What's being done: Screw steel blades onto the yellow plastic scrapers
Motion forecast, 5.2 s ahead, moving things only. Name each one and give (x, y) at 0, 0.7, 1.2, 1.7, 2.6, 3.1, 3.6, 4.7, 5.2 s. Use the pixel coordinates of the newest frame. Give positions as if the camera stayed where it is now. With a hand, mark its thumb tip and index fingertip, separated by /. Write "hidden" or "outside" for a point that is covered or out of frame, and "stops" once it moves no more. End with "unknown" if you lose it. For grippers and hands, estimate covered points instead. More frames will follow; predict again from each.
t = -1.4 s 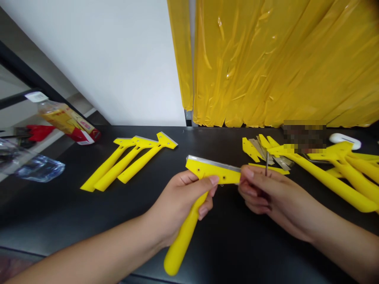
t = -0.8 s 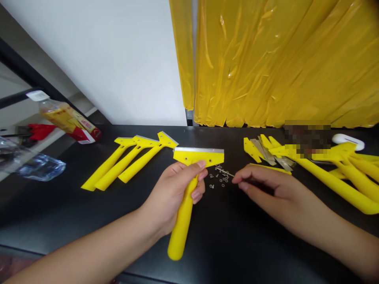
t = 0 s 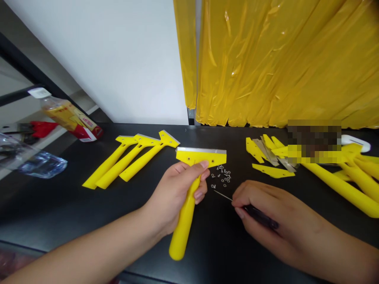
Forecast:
yellow scraper with steel blade: (191, 193) (191, 194) (192, 194) (193, 200) (196, 207) stops
small dark-handled screwdriver: (249, 210) (255, 205) (253, 205) (288, 206) (287, 206) (283, 203) (275, 194) (272, 188) (272, 194)
small silver screw: (214, 186) (219, 187) (219, 187) (226, 187) (227, 181) (228, 186) (226, 182) stops
left hand: (209, 160)/(207, 182) (210, 161)/(206, 181) (211, 161)/(206, 182) (217, 168)/(209, 185) (225, 179)/(214, 194) (227, 186)/(212, 198) (223, 181)/(211, 196) stops
right hand: (245, 212)/(241, 218) (249, 206)/(247, 212) (248, 206)/(245, 212) (271, 209)/(267, 210) (271, 208)/(265, 205) (261, 202)/(258, 203) (269, 197)/(262, 192) (262, 193)/(268, 184) (260, 197)/(270, 195)

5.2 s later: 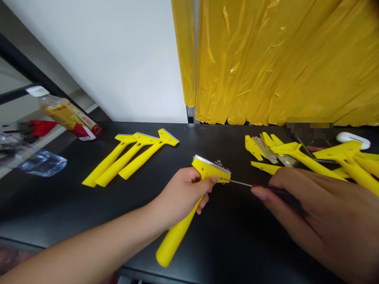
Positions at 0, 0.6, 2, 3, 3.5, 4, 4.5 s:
yellow scraper with steel blade: (194, 205) (194, 205) (190, 201) (191, 193) (191, 184) (196, 188) (207, 195)
small dark-handled screwdriver: (269, 191) (266, 189) (260, 183) (261, 178) (257, 189) (243, 190) (265, 171)
small silver screw: (221, 178) (220, 178) (215, 172) (214, 164) (212, 154) (220, 160) (242, 177)
left hand: (220, 178)/(210, 192) (220, 177)/(210, 192) (217, 171)/(205, 189) (212, 169)/(203, 188) (204, 153)/(202, 158) (206, 161)/(209, 162) (218, 166)/(226, 179)
right hand: (257, 194)/(267, 191) (262, 196)/(255, 195) (257, 187)/(258, 187) (248, 175)/(256, 196) (240, 188)/(239, 191) (238, 188)/(230, 191) (241, 177)/(245, 180)

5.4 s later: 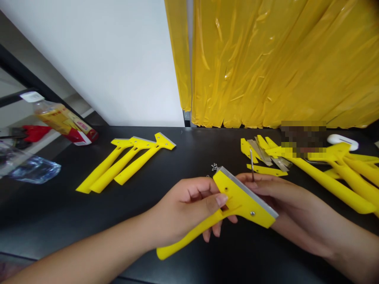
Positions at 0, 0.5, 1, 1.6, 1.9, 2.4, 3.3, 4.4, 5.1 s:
yellow scraper with steel blade: (213, 218) (211, 215) (212, 220) (211, 214) (203, 196) (197, 187) stops
small dark-handled screwdriver: (253, 181) (247, 182) (246, 186) (246, 182) (256, 165) (268, 158) (251, 160) (252, 163) (252, 164)
small silver screw: (252, 213) (250, 209) (251, 215) (248, 205) (234, 180) (224, 165) stops
left hand: (233, 195)/(231, 206) (231, 192)/(230, 203) (235, 200)/(227, 212) (229, 187)/(222, 190) (211, 166)/(213, 179) (202, 158)/(203, 169) stops
right hand: (246, 186)/(231, 187) (245, 183)/(227, 187) (245, 184)/(228, 195) (235, 185)/(232, 193) (249, 160)/(249, 161) (263, 163)/(252, 152) (246, 163)/(243, 163) (249, 165)/(245, 166) (247, 166)/(243, 165)

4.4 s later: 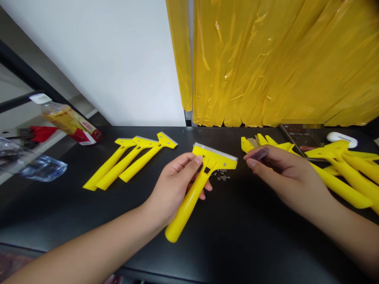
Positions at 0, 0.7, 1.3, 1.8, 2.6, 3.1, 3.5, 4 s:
yellow scraper with steel blade: (198, 184) (199, 184) (197, 185) (196, 187) (213, 214) stops
small dark-handled screwdriver: (251, 159) (251, 161) (255, 160) (265, 158) (269, 160) (267, 163) (264, 160) (283, 173)
small silver screw: (224, 164) (225, 165) (222, 164) (220, 165) (248, 200) (247, 199) (247, 200) (245, 197)
left hand: (204, 157)/(206, 166) (205, 157)/(207, 166) (205, 157)/(204, 163) (205, 160)/(205, 165) (225, 181)/(226, 191) (226, 182)/(225, 191) (225, 181)/(226, 191) (222, 181)/(222, 190)
right hand: (248, 161)/(245, 162) (247, 162)/(242, 161) (249, 162)/(246, 161) (262, 156)/(260, 157) (269, 160)/(266, 154) (267, 163)/(265, 158) (264, 163)/(262, 159) (276, 173)/(276, 167)

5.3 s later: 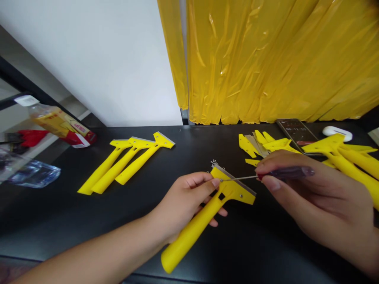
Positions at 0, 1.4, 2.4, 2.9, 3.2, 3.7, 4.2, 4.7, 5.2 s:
yellow scraper with steel blade: (210, 209) (193, 176) (189, 169) (190, 169) (199, 180) (198, 181) (198, 181) (196, 178) (165, 159)
small dark-handled screwdriver: (268, 176) (248, 177) (244, 170) (242, 172) (250, 166) (251, 159) (250, 161) (248, 169) (279, 140)
small silver screw: (221, 181) (203, 153) (204, 154) (204, 154) hidden hidden hidden hidden hidden
left hand: (224, 181)/(224, 188) (206, 156)/(203, 157) (199, 161)/(202, 155) (200, 162)/(204, 155) (202, 167)/(208, 152) (209, 172)/(212, 153) (209, 172)/(210, 155) (207, 170)/(212, 158) (181, 153)/(176, 127)
right hand: (263, 178)/(258, 172) (249, 182)/(253, 189) (242, 176)/(242, 172) (240, 181)/(237, 177) (247, 173)/(246, 167) (249, 166)/(251, 151) (249, 169)/(248, 162) (248, 162)/(254, 185) (264, 143)/(268, 148)

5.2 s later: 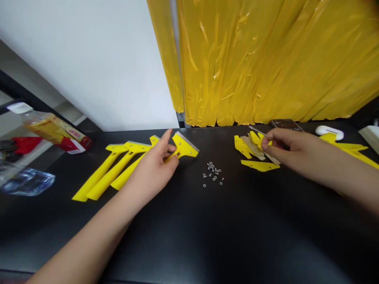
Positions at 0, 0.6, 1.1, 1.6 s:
small dark-handled screwdriver: (272, 141) (290, 139) (241, 182) (264, 160)
yellow scraper body without blade: (303, 164) (303, 164) (232, 209) (192, 199)
left hand: (177, 157)/(172, 130) (174, 154)/(173, 138) (220, 177)/(234, 186) (197, 161)/(208, 190)
right hand: (259, 144)/(263, 149) (277, 147)/(288, 147) (220, 193)/(228, 197) (265, 159)/(251, 155)

